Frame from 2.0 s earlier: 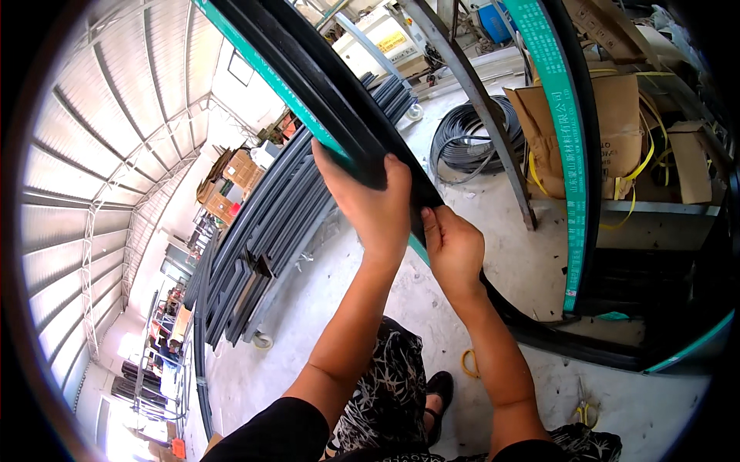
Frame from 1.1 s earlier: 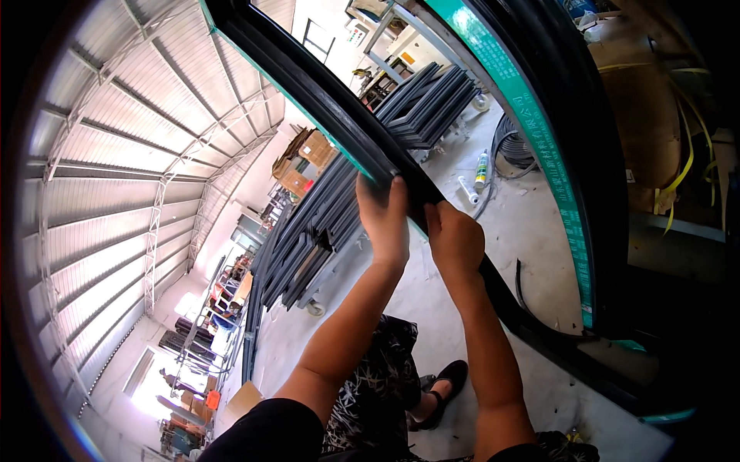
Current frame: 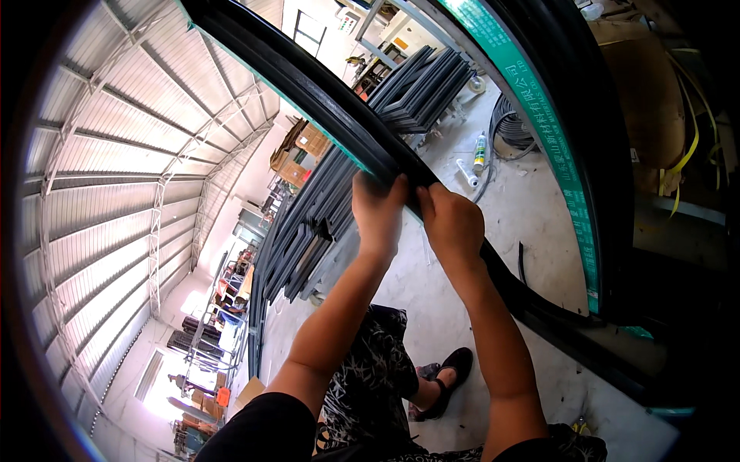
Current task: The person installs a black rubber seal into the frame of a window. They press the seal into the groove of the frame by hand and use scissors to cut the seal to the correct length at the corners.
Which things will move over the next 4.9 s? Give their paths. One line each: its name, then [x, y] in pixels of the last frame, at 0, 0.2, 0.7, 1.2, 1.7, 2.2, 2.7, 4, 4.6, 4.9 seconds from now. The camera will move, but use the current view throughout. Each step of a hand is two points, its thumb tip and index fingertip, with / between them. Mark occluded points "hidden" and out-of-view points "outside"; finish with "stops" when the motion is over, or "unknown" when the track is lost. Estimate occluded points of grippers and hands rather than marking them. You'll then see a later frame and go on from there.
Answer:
black rubber seal strip: [410, 185] [413, 186] [431, 210] [437, 212] [445, 218] [430, 208] [449, 223] [467, 248] [469, 249] [475, 261]
left hand: [400, 179]/[383, 169] [407, 183]/[391, 174] [408, 186]/[389, 174] [420, 195]/[399, 180] [433, 208]/[416, 194] [415, 190]/[399, 181] [442, 219]/[435, 206] [461, 243]/[450, 225] [464, 245]/[461, 237] [465, 248]/[460, 236]
right hand: [422, 189]/[433, 205] [422, 187]/[433, 205] [450, 241]/[461, 246] [452, 226]/[464, 242] [452, 224]/[464, 238] [452, 224]/[465, 239] [456, 234]/[466, 242] [473, 251]/[482, 268] [473, 254]/[482, 270] [486, 270]/[495, 280]

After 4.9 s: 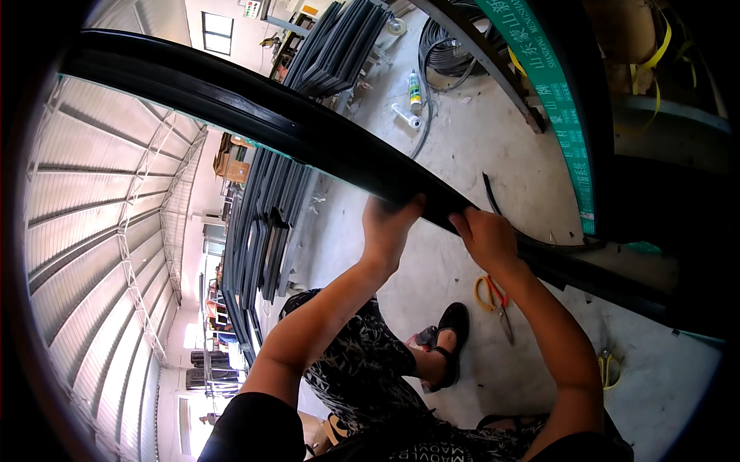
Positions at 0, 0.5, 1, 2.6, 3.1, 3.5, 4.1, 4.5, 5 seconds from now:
black rubber seal strip: [437, 209] [442, 212] [439, 208] [480, 224] [490, 232] [546, 295] [550, 309] [556, 302] [556, 301]
scissors with red and yellow handles: [498, 304] [498, 304] [498, 304] [498, 304] [498, 304] [519, 326] [571, 350] [570, 355] [572, 358]
left hand: [420, 198]/[410, 185] [435, 209]/[427, 197] [426, 203]/[424, 197] [494, 249]/[494, 246] [509, 259]/[513, 258] [540, 302]/[552, 291] [546, 319]/[560, 310] [553, 312]/[565, 305] [555, 316]/[566, 311]
right hand: [453, 216]/[467, 225] [449, 211]/[462, 224] [446, 212]/[459, 224] [561, 220]/[572, 223] [512, 314]/[515, 310] [524, 333]/[527, 331] [565, 363]/[580, 353] [562, 375]/[580, 359] [537, 378]/[588, 349]

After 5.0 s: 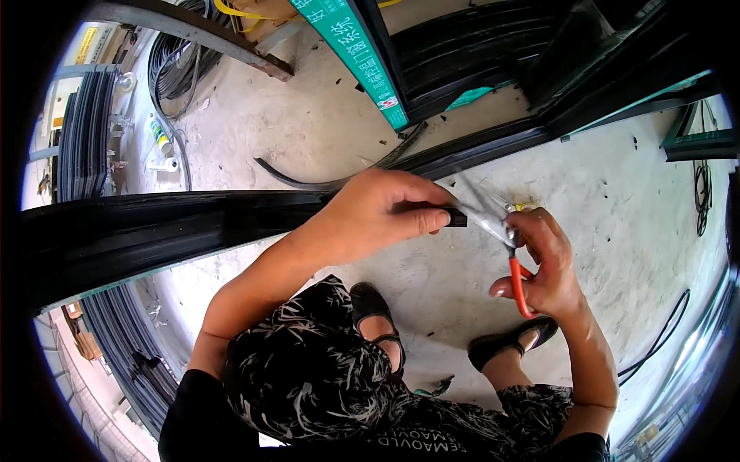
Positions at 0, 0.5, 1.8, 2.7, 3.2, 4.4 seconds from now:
black rubber seal strip: [430, 210] [416, 215] [288, 205] [226, 242] [304, 217] [306, 217]
scissors with red and yellow handles: [510, 245] [496, 250] stops
left hand: [445, 225]/[450, 210] [425, 231]/[439, 212] [344, 196]/[354, 191] [288, 224]/[292, 220] [290, 218]/[291, 218] [287, 221]/[285, 221]
right hand: [485, 292]/[508, 221] [473, 289]/[495, 236] [424, 227]/[433, 222] [307, 211]/[292, 227] [305, 218]/[289, 221] [304, 218]/[292, 220]

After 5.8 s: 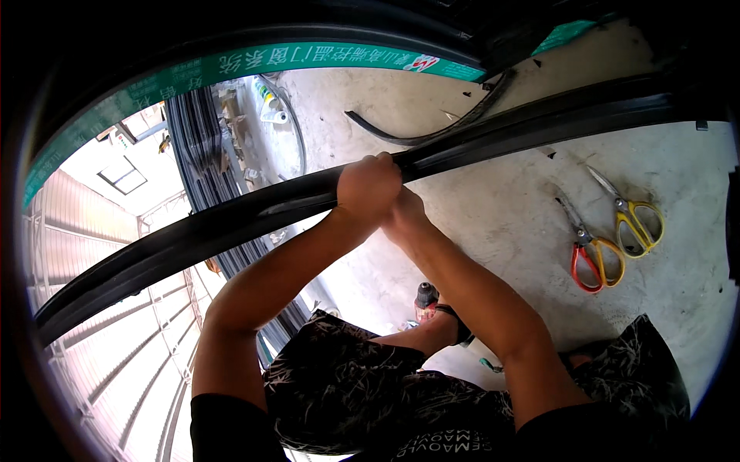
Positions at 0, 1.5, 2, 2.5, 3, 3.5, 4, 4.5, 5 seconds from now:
black rubber seal strip: [333, 199] [379, 176] [379, 174] [383, 178] [365, 182] [348, 186] [342, 177] [315, 194] [309, 193]
left hand: [384, 182]/[383, 180] [351, 198]/[354, 181] [356, 194]/[357, 171] [360, 195]/[361, 173] [322, 208]/[327, 186] [328, 200]/[326, 181] [332, 203]/[331, 189] [285, 215]/[263, 209] [276, 201]/[258, 200]
right hand: [389, 178]/[381, 178] [388, 169]/[381, 169] [389, 163]/[375, 162] [394, 167]/[382, 165] [402, 179]/[405, 168] [366, 207]/[358, 181] [351, 196]/[344, 174] [353, 197]/[348, 168] [356, 188]/[347, 167]

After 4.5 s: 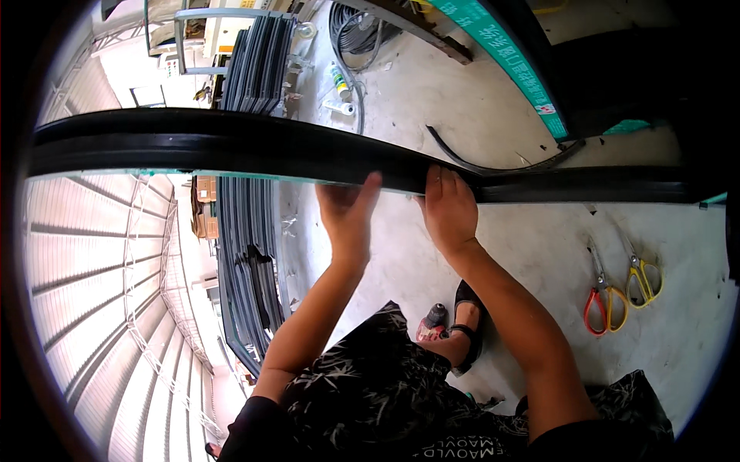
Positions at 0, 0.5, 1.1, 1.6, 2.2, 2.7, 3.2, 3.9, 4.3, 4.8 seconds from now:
black rubber seal strip: [399, 176] [393, 172] [404, 178] [407, 175] [419, 176] [427, 177] [437, 176] [439, 176] [447, 180] [431, 169]
left hand: [373, 180]/[347, 166] [370, 163]/[346, 156] [385, 171]/[366, 165] [392, 172]/[369, 166] [407, 174]/[385, 166] [415, 174]/[403, 169] [430, 178]/[416, 166] [445, 178]/[433, 168] [459, 179]/[445, 170] [455, 171]/[450, 165]
right hand: [421, 196]/[433, 167] [429, 188]/[431, 166] [430, 187]/[434, 168] [427, 190]/[434, 178] [432, 201]/[435, 169] [447, 198]/[439, 167] [461, 176]/[448, 165] [462, 179]/[449, 167] [496, 175]/[487, 165] [467, 186]/[466, 181]

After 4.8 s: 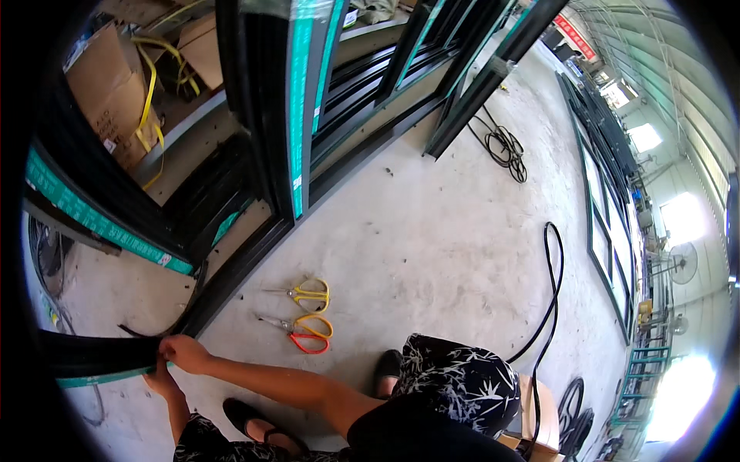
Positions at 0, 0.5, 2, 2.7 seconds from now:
left hand: [157, 352]/[152, 351] [178, 369]/[169, 366] [120, 356]/[116, 351] [114, 372]/[114, 367]
right hand: [167, 353]/[164, 350] [163, 337]/[160, 334] [183, 318]/[178, 317] [186, 336]/[182, 336]

